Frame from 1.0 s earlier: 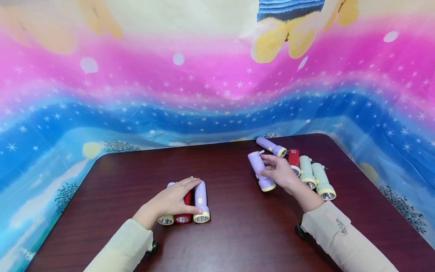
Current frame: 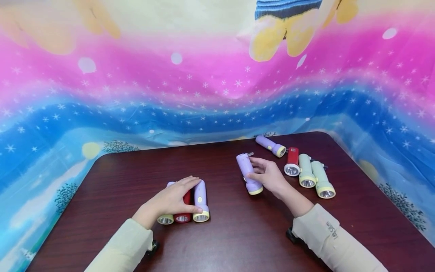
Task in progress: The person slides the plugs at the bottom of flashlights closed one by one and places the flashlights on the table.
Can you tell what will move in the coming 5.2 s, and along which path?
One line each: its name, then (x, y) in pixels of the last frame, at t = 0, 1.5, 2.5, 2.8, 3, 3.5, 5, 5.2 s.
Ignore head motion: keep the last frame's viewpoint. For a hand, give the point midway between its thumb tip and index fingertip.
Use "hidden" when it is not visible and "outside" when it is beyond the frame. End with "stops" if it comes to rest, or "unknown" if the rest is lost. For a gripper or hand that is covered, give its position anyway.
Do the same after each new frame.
purple flashlight with yellow rim: (249, 175) (234, 176) (228, 178) (228, 178) (228, 178) (227, 178) (223, 182) (223, 181)
right hand: (250, 167) (237, 169) (229, 171) (228, 172) (228, 172) (227, 172) (224, 174) (224, 175)

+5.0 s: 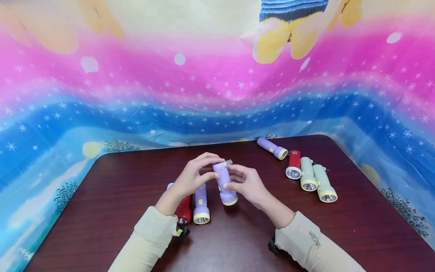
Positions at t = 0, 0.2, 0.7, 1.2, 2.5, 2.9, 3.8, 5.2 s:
purple flashlight with yellow rim: (225, 184) (225, 183) (223, 183) (223, 182) (228, 177) (229, 178) (233, 178) (218, 192)
left hand: (224, 169) (224, 170) (223, 169) (221, 169) (225, 163) (224, 163) (201, 176) (204, 198)
right hand: (225, 176) (225, 177) (224, 176) (224, 174) (227, 172) (230, 169) (235, 167) (218, 182)

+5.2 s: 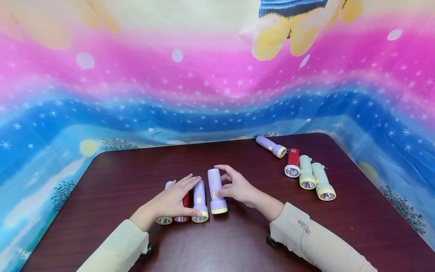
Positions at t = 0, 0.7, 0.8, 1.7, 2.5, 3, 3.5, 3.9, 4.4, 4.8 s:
right hand: (217, 181) (214, 184) (215, 184) (215, 187) (217, 187) (226, 182) (252, 166) (270, 153) (277, 144) (276, 142)

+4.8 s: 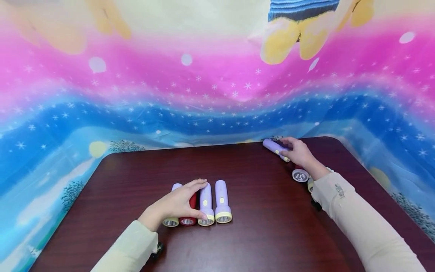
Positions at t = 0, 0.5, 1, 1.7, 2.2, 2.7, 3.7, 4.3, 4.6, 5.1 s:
purple flashlight with yellow rim: (277, 150) (276, 149) (275, 151) (272, 157) (271, 158) (269, 163) (266, 164) (261, 164) (258, 164) (252, 166)
right hand: (283, 145) (278, 145) (278, 149) (272, 154) (272, 155) (270, 159) (267, 161) (262, 161) (259, 161) (253, 162)

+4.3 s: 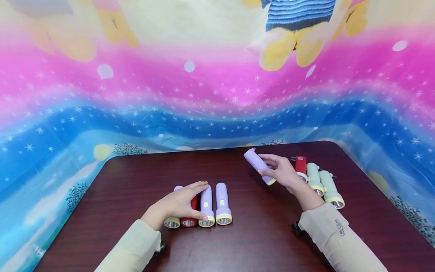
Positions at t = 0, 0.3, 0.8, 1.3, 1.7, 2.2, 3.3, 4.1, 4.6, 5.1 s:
purple flashlight with yellow rim: (260, 166) (257, 166) (251, 168) (246, 171) (241, 174) (236, 175) (232, 176) (232, 177) stops
left hand: (210, 202) (210, 201) (210, 201) (210, 201) (212, 196) (217, 174) (235, 159) (234, 160) stops
right hand: (262, 163) (259, 163) (252, 164) (247, 168) (242, 170) (237, 170) (233, 172) (232, 173) (231, 175) (230, 177)

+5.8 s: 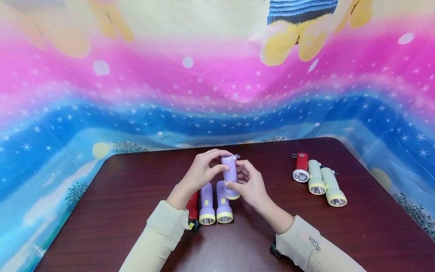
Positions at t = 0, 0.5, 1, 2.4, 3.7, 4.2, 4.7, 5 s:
purple flashlight with yellow rim: (230, 178) (230, 176) (230, 176) (229, 175) (245, 176) (248, 178) (248, 181) (247, 183)
left hand: (233, 162) (232, 161) (231, 161) (229, 161) (226, 158) (214, 170) (211, 185) (213, 191)
right hand: (230, 175) (230, 174) (230, 174) (230, 174) (245, 168) (249, 169) (250, 172) (249, 174)

